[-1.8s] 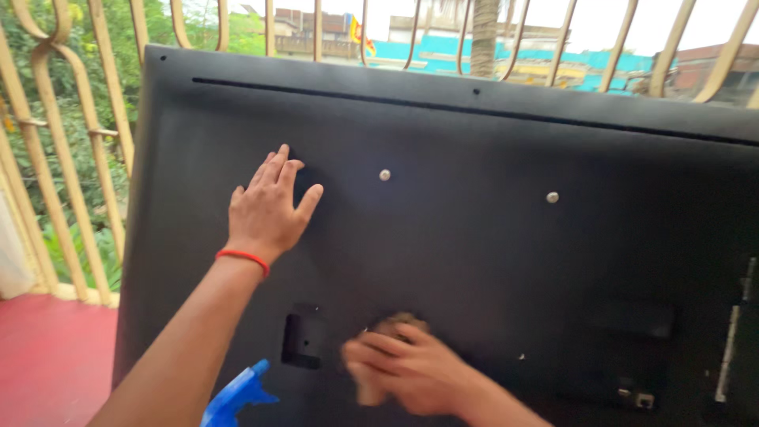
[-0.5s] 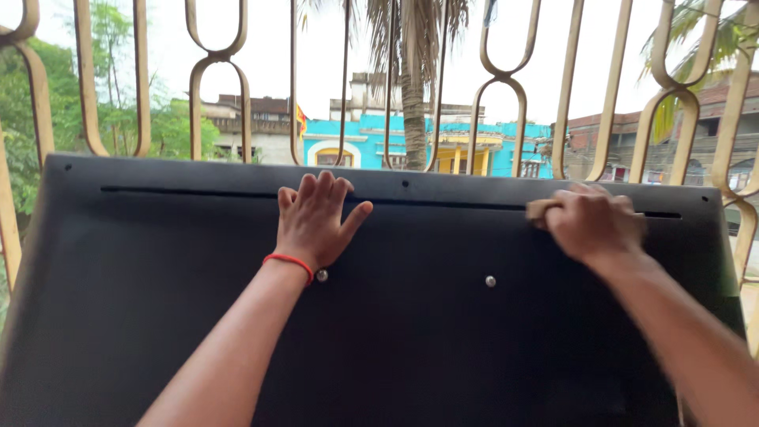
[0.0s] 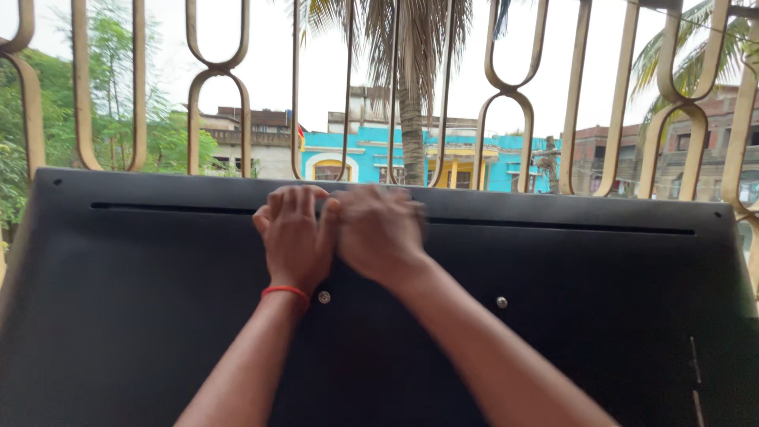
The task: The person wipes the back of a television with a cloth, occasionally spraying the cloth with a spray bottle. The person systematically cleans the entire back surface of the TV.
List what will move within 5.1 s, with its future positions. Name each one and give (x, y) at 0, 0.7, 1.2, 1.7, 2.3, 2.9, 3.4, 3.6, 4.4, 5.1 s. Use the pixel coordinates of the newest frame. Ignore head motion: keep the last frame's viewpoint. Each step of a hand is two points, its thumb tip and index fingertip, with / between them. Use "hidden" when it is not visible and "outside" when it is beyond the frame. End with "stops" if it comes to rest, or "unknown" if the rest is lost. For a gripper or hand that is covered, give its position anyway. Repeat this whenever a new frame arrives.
brown cleaning cloth: (389, 211) (550, 216) (363, 210) (524, 204) (394, 203) (579, 222) (431, 214) (386, 209) (587, 226) (382, 207)
left hand: (338, 202)/(323, 196) (339, 219)/(316, 196) (311, 205)/(301, 177) (324, 211)/(311, 181) (324, 221)/(307, 186) (317, 215)/(305, 178) (318, 217)/(307, 180) stops
right hand: (334, 211)/(341, 210) (516, 213)/(530, 199) (310, 225)/(310, 194) (485, 201)/(491, 200) (351, 208)/(369, 210) (545, 240)/(543, 212) (392, 235)/(390, 215) (331, 228)/(328, 205) (555, 234)/(553, 214) (330, 222)/(329, 204)

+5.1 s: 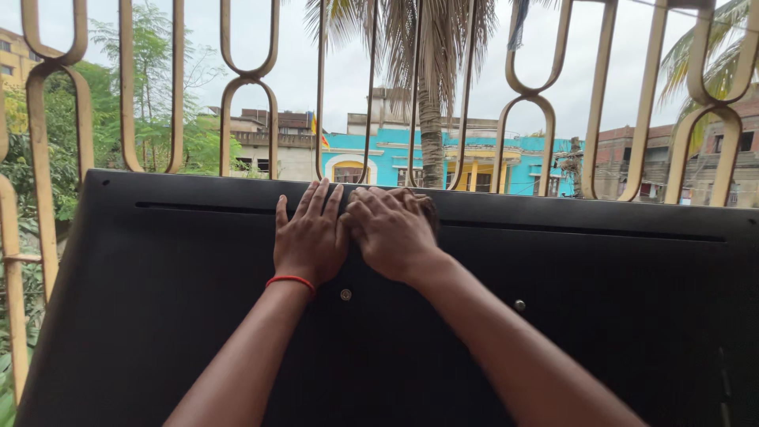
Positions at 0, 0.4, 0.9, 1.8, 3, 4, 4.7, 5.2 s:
brown cleaning cloth: (406, 211) (518, 226) (593, 225) (499, 235) (376, 211) (238, 199) (396, 223) (371, 228)
left hand: (345, 217)/(337, 183) (341, 221)/(333, 186) (341, 222)/(332, 186) (343, 220)/(335, 187) (380, 241)/(380, 194) (265, 216)/(247, 173) (400, 243)/(394, 195) (397, 266)/(358, 210)
right hand: (356, 225)/(354, 208) (491, 237)/(494, 234) (555, 245)/(554, 226) (464, 249)/(470, 235) (425, 225)/(433, 192) unknown

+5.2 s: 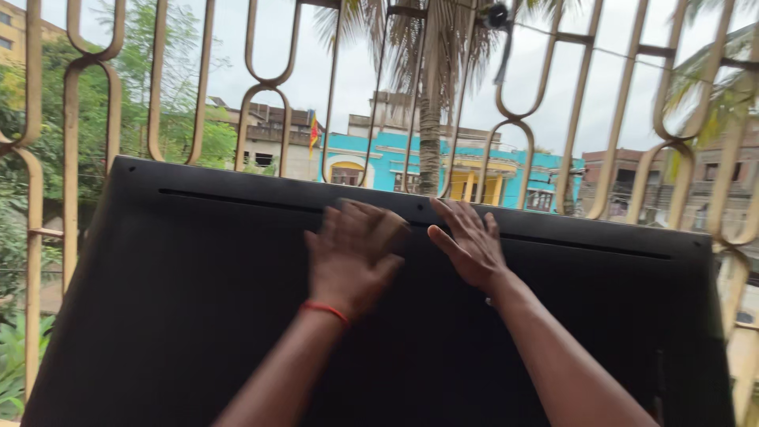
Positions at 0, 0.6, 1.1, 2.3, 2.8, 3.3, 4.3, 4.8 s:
brown cleaning cloth: (374, 230) (419, 292) (404, 222) (471, 243) (543, 248) (578, 253) (654, 249) (559, 238)
left hand: (394, 265)/(363, 213) (406, 268)/(384, 222) (368, 250)/(358, 215) (360, 271)/(356, 240) (356, 276)/(354, 242) (389, 246)/(381, 218) (397, 250)/(386, 215) (399, 252)/(388, 218)
right hand: (432, 235)/(433, 203) (425, 289)/(435, 246) (406, 204)/(410, 180) (428, 267)/(449, 219) (506, 259)/(517, 231) (547, 260)/(560, 226) (621, 246)/(626, 233) (522, 247)/(531, 230)

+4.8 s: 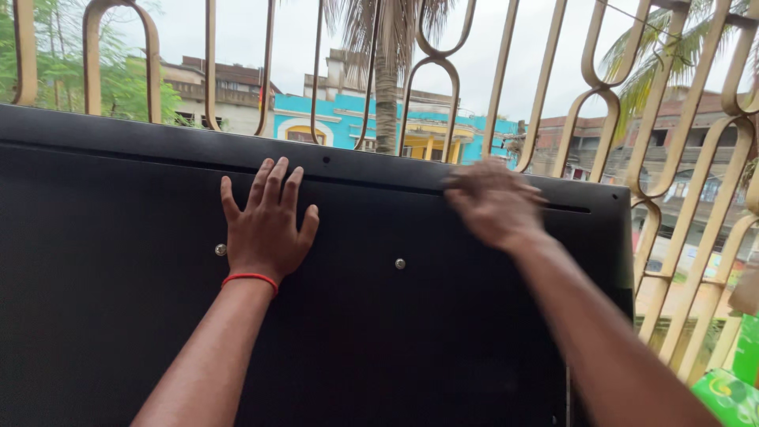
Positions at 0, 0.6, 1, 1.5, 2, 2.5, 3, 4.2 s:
brown cleaning cloth: (489, 187) (575, 205) (468, 217) (409, 348) (349, 258) (512, 268) (314, 281) (305, 211)
left hand: (310, 207)/(296, 168) (312, 211)/(297, 172) (309, 207)/(295, 171) (308, 209)/(294, 170) (302, 211)/(295, 173) (310, 219)/(301, 180) (303, 209)/(297, 181) (210, 233)/(176, 177)
right hand: (451, 198)/(462, 180) (542, 199)/(545, 197) (439, 239)/(462, 194) (383, 391)/(380, 348) (318, 292)/(318, 245) (476, 283)/(517, 242) (284, 319)/(287, 265) (260, 232)/(275, 179)

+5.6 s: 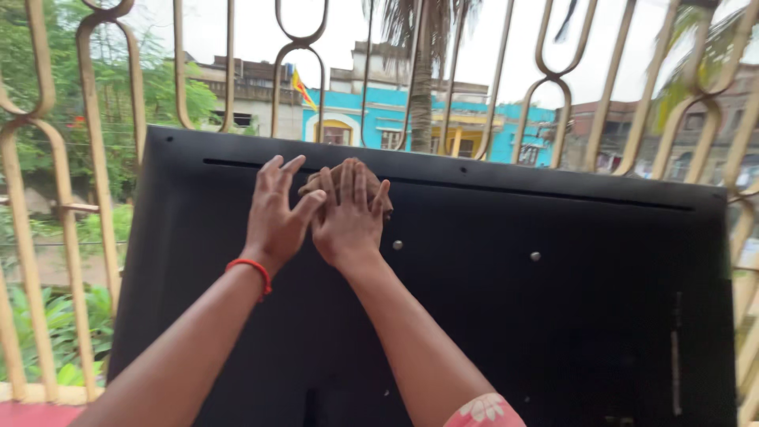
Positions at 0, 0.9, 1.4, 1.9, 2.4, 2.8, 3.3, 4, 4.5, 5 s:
brown cleaning cloth: (346, 192) (463, 224) (337, 367) (376, 347) (356, 388) (338, 396) (462, 285) outside (402, 310) (456, 325)
left hand: (319, 194)/(298, 157) (381, 278)/(367, 230) (374, 280)/(357, 231) (380, 287)/(363, 235) (381, 289)/(364, 237) (380, 290)/(365, 240) (384, 299)/(369, 245) (376, 294)/(367, 249) (376, 303)/(369, 257) (370, 302)/(365, 258)
right hand: (313, 206)/(324, 165) (427, 233)/(447, 192) (320, 397)/(305, 369) (360, 369)/(346, 341) (341, 414)/(320, 398) (329, 417)/(304, 399) (445, 293)/(441, 265) outside (368, 318)/(375, 310) (452, 347)/(432, 336)

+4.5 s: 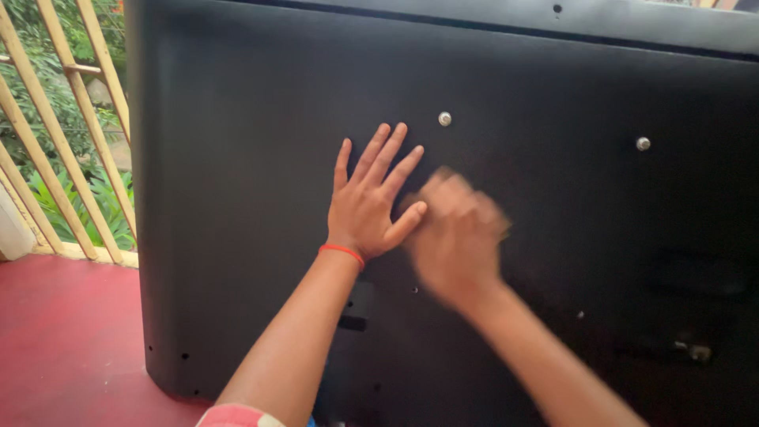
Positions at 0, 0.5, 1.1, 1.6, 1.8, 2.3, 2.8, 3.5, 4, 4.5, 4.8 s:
brown cleaning cloth: (455, 216) (520, 239) (465, 326) (692, 191) (577, 273) (605, 236) (516, 417) (412, 382) (605, 245) (613, 350) (622, 311)
left hand: (424, 205)/(418, 149) (416, 204)/(413, 150) (408, 199)/(405, 148) (429, 220)/(416, 167) (428, 222)/(415, 168) (422, 226)/(411, 174) (424, 225)/(410, 174) (441, 242)/(418, 183) (430, 234)/(420, 188) (546, 263)/(529, 218) (543, 263)/(527, 218)
right hand: (413, 222)/(421, 214) (511, 262)/(488, 249) (455, 364)/(429, 339) (648, 198)/(666, 158) (547, 289)/(540, 259) (579, 242)/(564, 216) outside/(480, 409) (409, 415)/(377, 393) (579, 257)/(571, 226) (609, 380)/(573, 356) (601, 328)/(587, 308)

